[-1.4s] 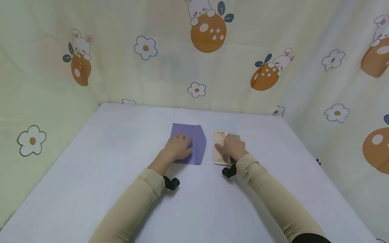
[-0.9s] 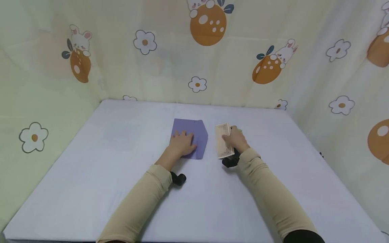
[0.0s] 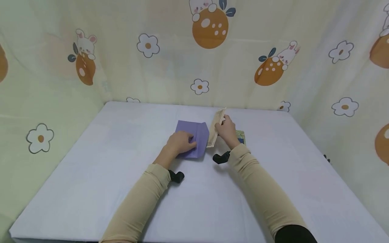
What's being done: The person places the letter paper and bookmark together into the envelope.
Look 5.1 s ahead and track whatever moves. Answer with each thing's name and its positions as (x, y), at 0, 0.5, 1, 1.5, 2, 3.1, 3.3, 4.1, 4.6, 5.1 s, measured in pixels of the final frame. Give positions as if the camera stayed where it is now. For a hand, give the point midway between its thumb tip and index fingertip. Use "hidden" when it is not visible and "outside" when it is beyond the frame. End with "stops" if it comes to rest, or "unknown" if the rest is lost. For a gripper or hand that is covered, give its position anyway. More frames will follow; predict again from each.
cream letter paper: (216, 128) (219, 118) (205, 134) (203, 138) (202, 138) (201, 139) stops
right hand: (227, 118) (230, 110) (217, 127) (213, 133) (212, 132) (210, 133) (211, 131) (206, 134) (207, 138) (206, 139)

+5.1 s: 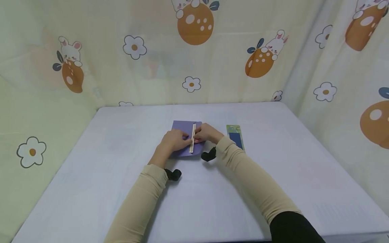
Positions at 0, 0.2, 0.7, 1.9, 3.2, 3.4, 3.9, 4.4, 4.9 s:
green and blue bookmark: (235, 139) (235, 139) (234, 142) (228, 133) (198, 133) (196, 136) (194, 138) stops
right hand: (201, 136) (208, 128) (238, 131) (239, 121) (213, 121) (210, 126) (207, 129) (202, 133) (200, 129)

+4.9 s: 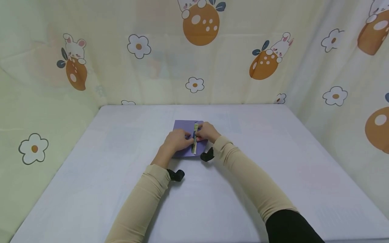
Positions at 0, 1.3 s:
left hand: (199, 136) (192, 118)
right hand: (203, 130) (218, 107)

